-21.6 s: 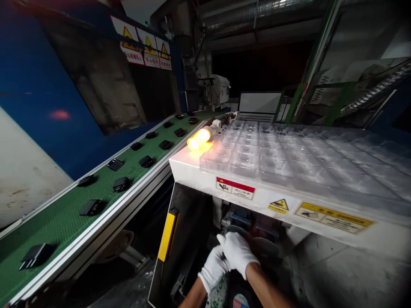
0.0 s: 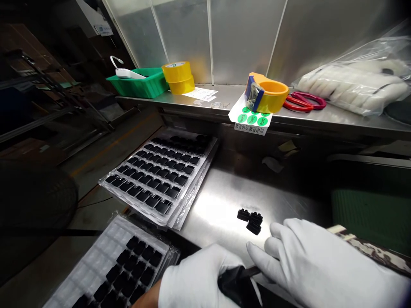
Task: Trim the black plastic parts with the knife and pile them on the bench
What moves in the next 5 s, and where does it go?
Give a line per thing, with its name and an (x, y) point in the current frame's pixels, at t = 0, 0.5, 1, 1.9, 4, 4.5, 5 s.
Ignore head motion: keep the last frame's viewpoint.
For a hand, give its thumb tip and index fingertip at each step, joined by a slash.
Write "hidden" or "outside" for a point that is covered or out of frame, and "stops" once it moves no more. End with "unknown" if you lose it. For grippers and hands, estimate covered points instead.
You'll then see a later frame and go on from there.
slim trimming knife: (273, 261) (290, 242) (289, 246) (240, 270) (285, 238) stops
black plastic part: (239, 287) (222, 271) (225, 263) (209, 255) (236, 215) (240, 214) hidden
left hand: outside (240, 305)/(236, 272) (238, 304)/(239, 277) outside/(234, 269) (236, 226)/(235, 200) (239, 221)/(233, 200) outside/(392, 196)
right hand: (274, 260)/(266, 260) (262, 262)/(257, 223) (286, 253)/(268, 214) (247, 272)/(237, 246) unknown

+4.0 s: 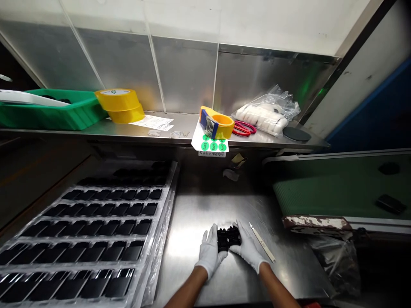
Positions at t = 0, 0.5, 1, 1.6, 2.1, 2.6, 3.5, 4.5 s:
slim trimming knife: (263, 243) (263, 243) (263, 243) (263, 243) (263, 243) (260, 240) (273, 291) (270, 285)
black plastic part: (223, 246) (226, 242) hidden hidden hidden (228, 253) stops
black plastic part: hidden (234, 244) hidden hidden hidden (240, 251) stops
black plastic part: (390, 204) (390, 204) (408, 186) (399, 178) (328, 217) (248, 261) stops
black plastic part: (389, 168) (389, 168) (389, 168) (391, 154) hidden hidden outside outside
left hand: (223, 256)/(214, 226) (224, 249)/(212, 227) (317, 188)/(304, 183) outside/(406, 152) unknown

